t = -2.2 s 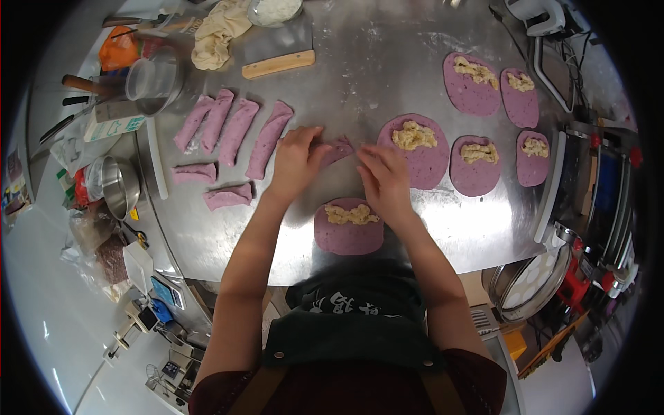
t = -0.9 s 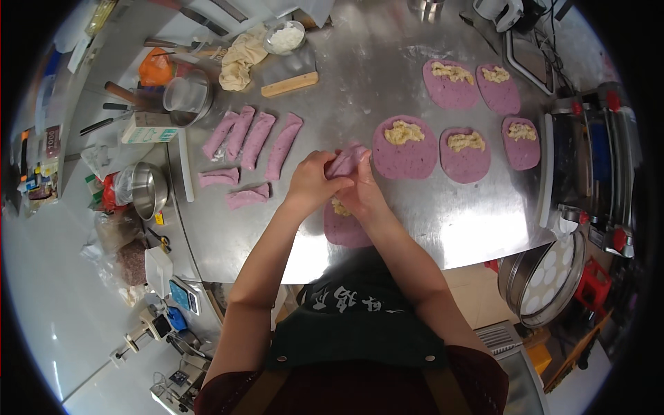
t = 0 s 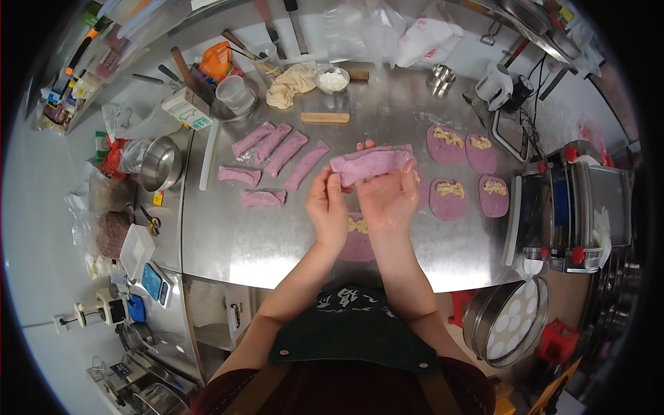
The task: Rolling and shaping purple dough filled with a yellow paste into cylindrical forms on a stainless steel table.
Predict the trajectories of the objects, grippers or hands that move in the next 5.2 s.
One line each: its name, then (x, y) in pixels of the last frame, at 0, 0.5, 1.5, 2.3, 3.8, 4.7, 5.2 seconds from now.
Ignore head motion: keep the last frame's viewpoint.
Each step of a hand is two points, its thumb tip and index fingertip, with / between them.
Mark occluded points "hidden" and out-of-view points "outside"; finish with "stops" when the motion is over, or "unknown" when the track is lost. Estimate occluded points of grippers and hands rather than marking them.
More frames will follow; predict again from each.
purple dough roll: (371, 165) (368, 165) (375, 165) (361, 197) (356, 209) stops
left hand: (340, 173)/(343, 171) (317, 162)/(327, 161) (328, 163)/(335, 171) (360, 180)/(365, 167) (357, 195)/(367, 175) (353, 197)/(360, 178) (358, 188)/(364, 171)
right hand: (417, 161)/(385, 145) (399, 178)/(382, 147) (413, 175)/(393, 146) (360, 214)/(355, 184) (354, 225)/(347, 200) stops

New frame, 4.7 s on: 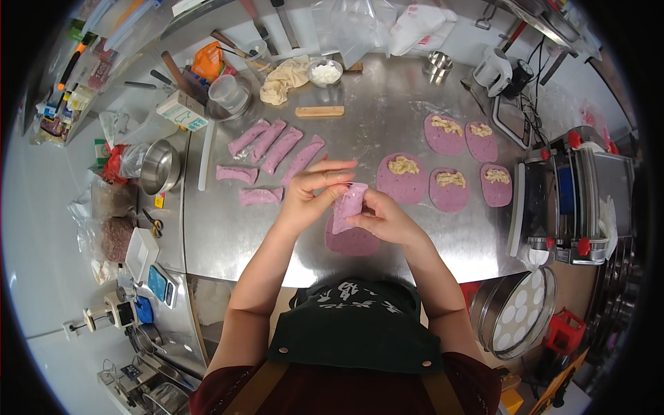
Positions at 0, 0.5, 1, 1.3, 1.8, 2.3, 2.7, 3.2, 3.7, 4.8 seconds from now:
purple dough roll: (349, 207) (347, 206) (347, 206) (346, 203) (343, 188) (332, 190) (332, 185) (334, 184) (334, 186) (318, 190)
left hand: (346, 192)/(352, 172) (350, 183)/(356, 165) (344, 186)/(355, 164) (309, 166)/(342, 146) (325, 200)/(337, 193) (321, 205)/(321, 193) (310, 197)/(306, 187) (327, 181)/(326, 175) (328, 182)/(327, 178) (313, 188)/(308, 184)
right hand: (349, 221)/(342, 198) (346, 220)/(341, 195) (347, 221)/(339, 194) (343, 218)/(336, 187) (353, 191)/(346, 172) (355, 172)/(346, 174) (356, 178)/(362, 174) (340, 181)/(339, 176) (337, 180)/(337, 177) (320, 186)/(319, 181)

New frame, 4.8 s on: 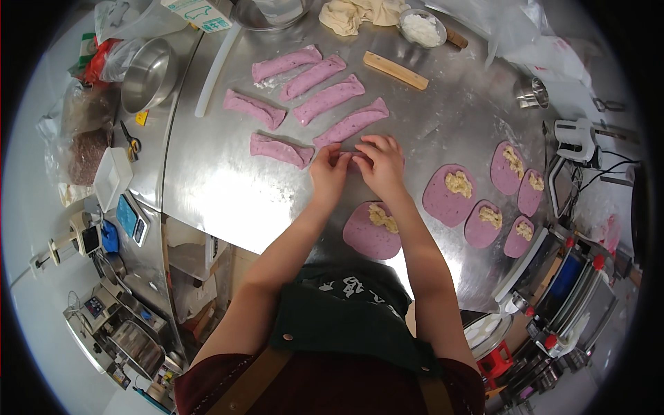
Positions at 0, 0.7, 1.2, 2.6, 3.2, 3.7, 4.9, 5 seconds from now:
purple dough roll: (353, 160) (363, 162) (372, 162) (375, 167) (331, 190) (324, 189) (342, 177) (342, 177)
left hand: (346, 154)/(340, 145) (339, 153)/(338, 150) (341, 159)/(337, 155) (359, 175)/(352, 165) (319, 200)/(312, 188) (313, 198)/(308, 194) (256, 180)/(233, 175) (258, 177)/(234, 172)
right hand: (358, 158)/(358, 152) (375, 165)/(377, 157) (404, 171)/(409, 163) (395, 163)/(398, 154) (353, 182)/(355, 173) (342, 182)/(348, 173) (427, 42)/(428, 41) (436, 39)/(436, 36)

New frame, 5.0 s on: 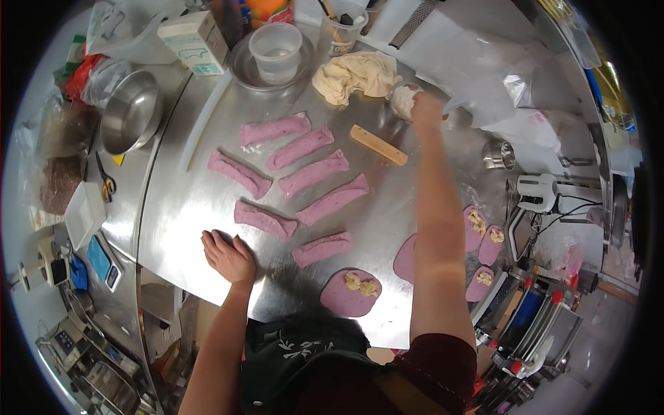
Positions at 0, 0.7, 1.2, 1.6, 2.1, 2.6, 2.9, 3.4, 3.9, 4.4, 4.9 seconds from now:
purple dough roll: (323, 249) (323, 249) (323, 249) (323, 249) (323, 249) (323, 249) (323, 249) (316, 251) (328, 249) (289, 268) (249, 242)
right hand: (414, 104)/(414, 101) (401, 173)/(398, 172) (403, 179)/(402, 176) (301, 256)/(299, 255) (250, 242)/(247, 238) (262, 256)/(260, 250) (240, 248)/(247, 231) (328, 252)/(335, 226) (339, 252)/(334, 235) (305, 273)/(305, 257) (274, 244)/(281, 228)

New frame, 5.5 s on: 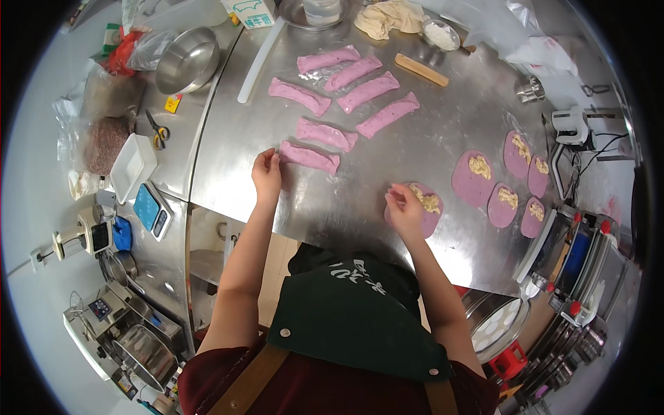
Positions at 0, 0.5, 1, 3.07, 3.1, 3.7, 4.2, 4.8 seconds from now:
left hand: (275, 155)/(275, 151) (280, 139)/(283, 139) (285, 140)/(282, 140) (379, 201)/(379, 200) (375, 198)/(375, 195) (383, 170)/(384, 163) (401, 168)/(397, 170) (410, 176)/(404, 174)
right hand: (386, 197)/(392, 186) (394, 222)/(395, 215) (402, 232)/(405, 225) (482, 232)/(482, 229) (484, 232)/(484, 229) (434, 196)/(435, 188) (432, 193)/(430, 191) (426, 188)/(424, 187)

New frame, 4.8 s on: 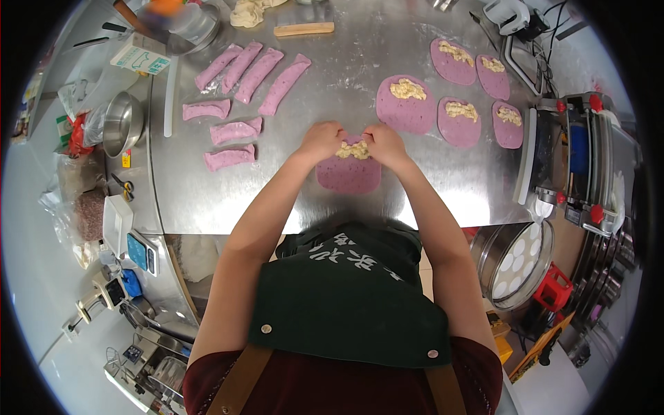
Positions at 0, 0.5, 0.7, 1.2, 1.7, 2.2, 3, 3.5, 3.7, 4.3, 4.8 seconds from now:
left hand: (343, 132)/(339, 133) (345, 137)/(343, 138) (345, 138)/(345, 138) (344, 147)/(349, 147) (342, 145)/(347, 135) (332, 158)/(341, 144) (324, 150)/(333, 144) (329, 165)/(334, 143) (328, 163)/(333, 145) (342, 150)/(341, 145) (340, 156)/(342, 149)
right hand: (365, 137)/(365, 137) (363, 138)/(362, 139) (363, 140)/(362, 141) (366, 147)/(364, 147) (363, 150)/(359, 141) (362, 167)/(358, 150) (351, 162)/(345, 154) (344, 167)/(341, 148) (344, 169)/(342, 152) (361, 149)/(361, 147) (361, 161)/(360, 155)

